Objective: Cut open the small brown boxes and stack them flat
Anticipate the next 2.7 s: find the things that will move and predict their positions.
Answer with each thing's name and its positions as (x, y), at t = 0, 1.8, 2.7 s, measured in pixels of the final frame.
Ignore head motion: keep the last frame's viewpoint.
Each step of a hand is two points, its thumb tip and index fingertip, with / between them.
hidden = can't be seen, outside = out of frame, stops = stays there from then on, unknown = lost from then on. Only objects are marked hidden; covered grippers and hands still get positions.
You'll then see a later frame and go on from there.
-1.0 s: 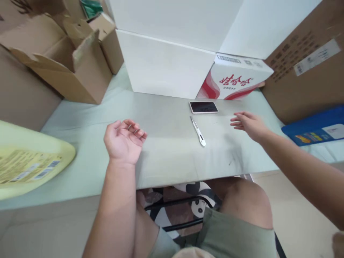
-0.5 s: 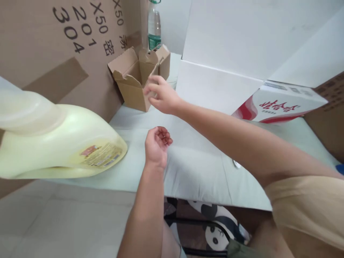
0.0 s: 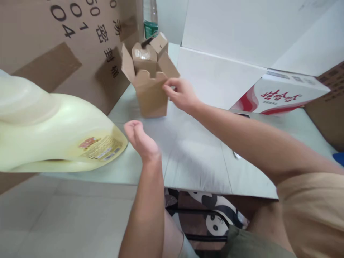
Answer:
small brown cardboard box: (150, 87) (276, 126) (265, 144)
left hand: (138, 125)/(138, 126) (199, 121)/(198, 130) unknown
right hand: (164, 87)/(164, 92) (267, 175)/(256, 150) (265, 169)/(255, 163)

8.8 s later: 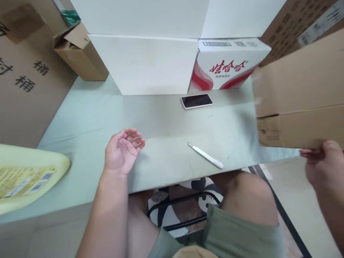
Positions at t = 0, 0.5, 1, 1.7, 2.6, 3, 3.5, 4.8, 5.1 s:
small brown cardboard box: (82, 54) (82, 54) (82, 54) (82, 54) (82, 54) (82, 54) (82, 54) (82, 93) (145, 104)
white utility knife: (206, 156) (206, 156) (206, 156) (191, 147) (175, 133) (163, 119) (118, 117) (45, 137) (44, 137)
left hand: (125, 131)/(131, 132) (128, 124)/(134, 127) (105, 133)/(113, 136) (84, 137)/(95, 141) (174, 140)/(171, 147) (165, 124)/(162, 132) (121, 114)/(128, 127) (51, 139)/(69, 141) (79, 136)/(78, 141)
right hand: (313, 138)/(314, 145) (260, 85)/(259, 86) (197, 108)/(195, 110) (186, 141)/(190, 143) (177, 136)/(176, 138) (179, 143)/(178, 146) (166, 137)/(166, 141) (101, 96)/(93, 90) (142, 117)/(141, 109)

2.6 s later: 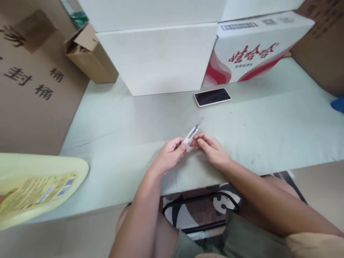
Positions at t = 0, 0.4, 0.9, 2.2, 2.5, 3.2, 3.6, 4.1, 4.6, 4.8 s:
small brown cardboard box: (92, 57) (92, 57) (92, 57) (94, 96) (158, 104) (192, 122) (197, 120) stops
white utility knife: (191, 135) (179, 119) (131, 120) (62, 144) (60, 145) (151, 121) (154, 117) (145, 125) (146, 124) (150, 131)
left hand: (191, 143)/(188, 149) (181, 126)/(177, 133) (134, 117)/(142, 130) (69, 145)/(86, 146) (95, 141)/(94, 147) (175, 132)/(164, 140) (161, 127)/(163, 134) (155, 135)/(158, 140) (156, 135)/(158, 142) (182, 147)/(162, 144)
right hand: (194, 138)/(191, 139) (196, 146)/(194, 148) (182, 139)/(182, 143) (112, 98)/(104, 92) (158, 120)/(156, 111) (218, 154)/(220, 130) (228, 155)/(226, 123) (218, 155)/(225, 121) (220, 153)/(228, 117) (226, 148)/(238, 118)

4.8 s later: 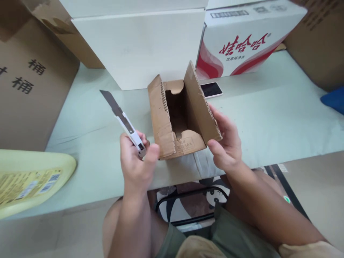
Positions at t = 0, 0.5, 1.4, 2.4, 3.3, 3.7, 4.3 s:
small brown cardboard box: hidden hidden hidden (191, 120) (187, 122) (159, 114) hidden
white utility knife: (127, 126) (139, 128) (171, 139) (220, 126) (213, 128) (198, 132) (231, 131)
left hand: (161, 142)/(144, 140) (164, 143)/(150, 142) (172, 146)/(175, 141) (184, 157)/(185, 135) (182, 152)/(180, 140) (122, 134)/(125, 136) (144, 142)/(149, 137)
right hand: (206, 144)/(215, 113) (198, 140)/(200, 113) (191, 158)/(165, 151) (204, 129)/(213, 117) (200, 141)/(206, 122) (184, 134)/(188, 130) (219, 142)/(213, 127)

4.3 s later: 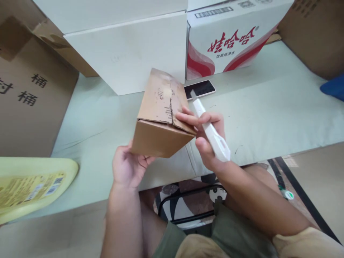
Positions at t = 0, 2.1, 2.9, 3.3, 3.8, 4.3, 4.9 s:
small brown cardboard box: (162, 115) (185, 156) (183, 157) (183, 157) (184, 155) (179, 153) (163, 148)
white utility knife: (209, 129) (199, 138) (200, 143) (197, 143) (224, 150) (195, 125) (188, 115)
left hand: (135, 144)/(141, 139) (161, 139)/(161, 123) (161, 141)/(160, 126) (161, 141)/(160, 126) (160, 142)/(158, 125) (144, 137)/(145, 124) unknown
right hand: (194, 141)/(194, 126) (184, 141)/(183, 132) (186, 142)/(183, 136) (184, 143)/(181, 136) (199, 142)/(199, 139) (196, 136)/(190, 124) (194, 136)/(186, 137)

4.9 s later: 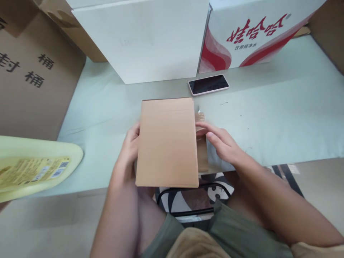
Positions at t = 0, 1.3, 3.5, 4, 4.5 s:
small brown cardboard box: (169, 142) (176, 122) (164, 128) (164, 121) (165, 105)
right hand: (204, 133)/(193, 133) (210, 120)/(213, 102) (206, 127)/(208, 131) (212, 115)/(206, 119) (206, 129)/(203, 133)

